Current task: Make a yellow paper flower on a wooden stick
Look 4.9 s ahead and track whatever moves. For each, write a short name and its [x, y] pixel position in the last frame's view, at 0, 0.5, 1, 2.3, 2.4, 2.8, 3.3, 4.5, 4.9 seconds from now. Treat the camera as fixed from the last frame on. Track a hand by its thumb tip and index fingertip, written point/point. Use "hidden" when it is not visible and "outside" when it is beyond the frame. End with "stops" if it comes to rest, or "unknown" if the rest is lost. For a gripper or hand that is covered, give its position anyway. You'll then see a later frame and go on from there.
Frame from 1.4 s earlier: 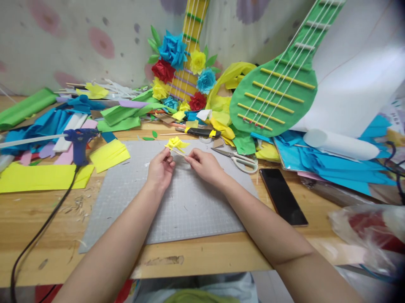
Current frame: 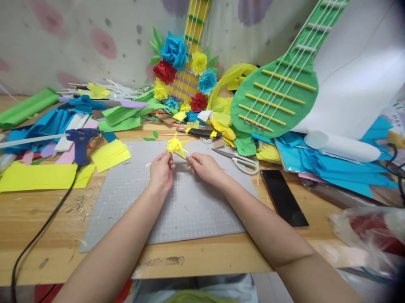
yellow paper flower: [175, 146] [173, 146] [174, 147] [176, 145] [175, 146] [176, 151] [165, 149] [191, 147] [188, 148]
thin wooden stick: [183, 157] [180, 157] [181, 157] [185, 155] [184, 156] [186, 158] [192, 146] [198, 147] [197, 148]
left hand: [174, 152]/[171, 156] [171, 150]/[167, 155] [173, 150]/[168, 154] [165, 143]/[173, 147] [165, 143]/[173, 146] [174, 147]/[170, 146] [164, 140]/[160, 142] [185, 156]/[186, 151] [189, 158]/[188, 154]
right hand: [187, 159]/[188, 168] [184, 162]/[186, 165] [185, 162]/[187, 169] [188, 159]/[188, 164] [187, 160]/[188, 164] [188, 161]/[190, 162] [191, 158]/[194, 159] [196, 155]/[196, 157] [193, 157]/[194, 159]

